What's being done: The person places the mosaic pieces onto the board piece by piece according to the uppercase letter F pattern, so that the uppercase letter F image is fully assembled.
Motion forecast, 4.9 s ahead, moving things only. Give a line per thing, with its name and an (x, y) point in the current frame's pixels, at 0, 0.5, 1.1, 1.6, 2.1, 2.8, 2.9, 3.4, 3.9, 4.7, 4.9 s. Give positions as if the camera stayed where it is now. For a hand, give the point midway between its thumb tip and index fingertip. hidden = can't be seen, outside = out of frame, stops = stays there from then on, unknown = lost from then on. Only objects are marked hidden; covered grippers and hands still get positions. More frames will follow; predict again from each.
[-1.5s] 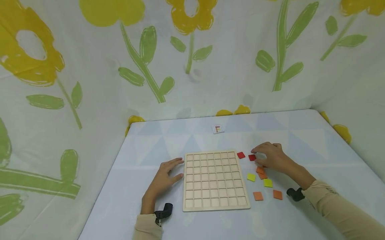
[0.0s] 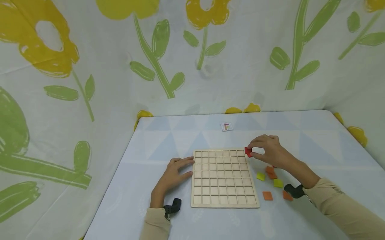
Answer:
red square tile: (247, 150) (236, 151) (223, 152) (217, 155) (212, 158) stops
right hand: (250, 154) (237, 154) (224, 155) (218, 157) (212, 160) (211, 162) (211, 162) (216, 159) (233, 157) (263, 160) (269, 161)

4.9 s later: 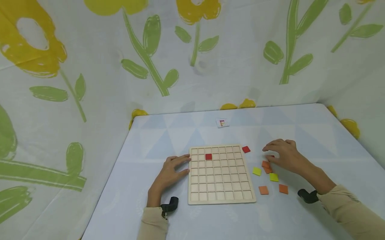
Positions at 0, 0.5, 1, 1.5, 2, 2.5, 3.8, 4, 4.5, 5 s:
red square tile: hidden (271, 158) (272, 158) (268, 155) (260, 153) (250, 151) (230, 151) (228, 151) (222, 153) (217, 154)
right hand: (264, 156) (272, 159) (272, 160) (270, 159) (261, 156) (251, 154) (230, 153) (228, 153) (222, 155) (217, 157)

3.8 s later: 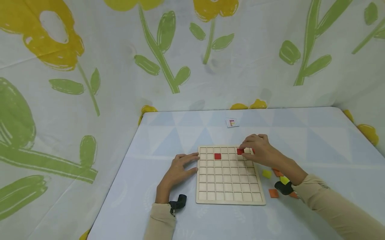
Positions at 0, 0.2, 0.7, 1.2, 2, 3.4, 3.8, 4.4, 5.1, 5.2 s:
red square tile: (241, 151) (238, 151) (232, 153) (227, 155) stops
right hand: (241, 154) (239, 154) (232, 155) (227, 157) (225, 157) (249, 152) (255, 151) stops

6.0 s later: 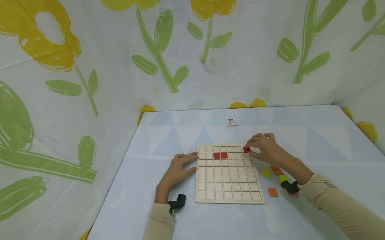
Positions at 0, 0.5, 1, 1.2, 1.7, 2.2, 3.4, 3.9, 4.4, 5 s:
red square tile: (247, 149) (240, 151) (234, 152) (233, 152) stops
right hand: (247, 152) (240, 153) (234, 155) (232, 155) (231, 156) (231, 157) (265, 158) (273, 164) stops

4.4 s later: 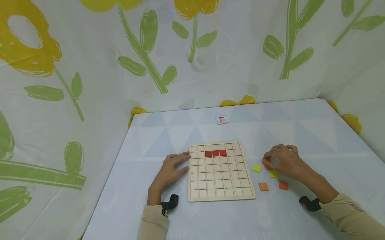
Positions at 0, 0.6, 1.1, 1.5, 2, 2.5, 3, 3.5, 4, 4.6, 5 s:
orange square tile: (265, 161) (264, 157) (254, 155) (245, 153) (234, 153) (225, 153) (218, 155) (211, 157) (208, 160) stops
right hand: (264, 163) (262, 161) (253, 157) (244, 156) (233, 157) (224, 157) (216, 159) (208, 161) (206, 163) (209, 164) (210, 165)

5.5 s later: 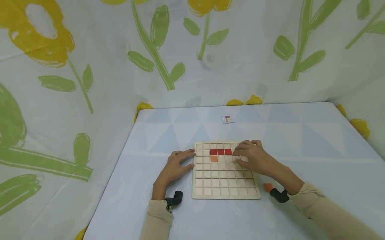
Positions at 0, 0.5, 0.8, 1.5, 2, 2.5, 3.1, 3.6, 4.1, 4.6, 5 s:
orange square tile: hidden hidden hidden (274, 166) (266, 161) (247, 160) (227, 160) (217, 161) (214, 164) stops
right hand: (234, 160) (259, 161) (269, 164) (272, 169) (265, 166) (245, 164) (226, 163) (215, 164) (212, 167) stops

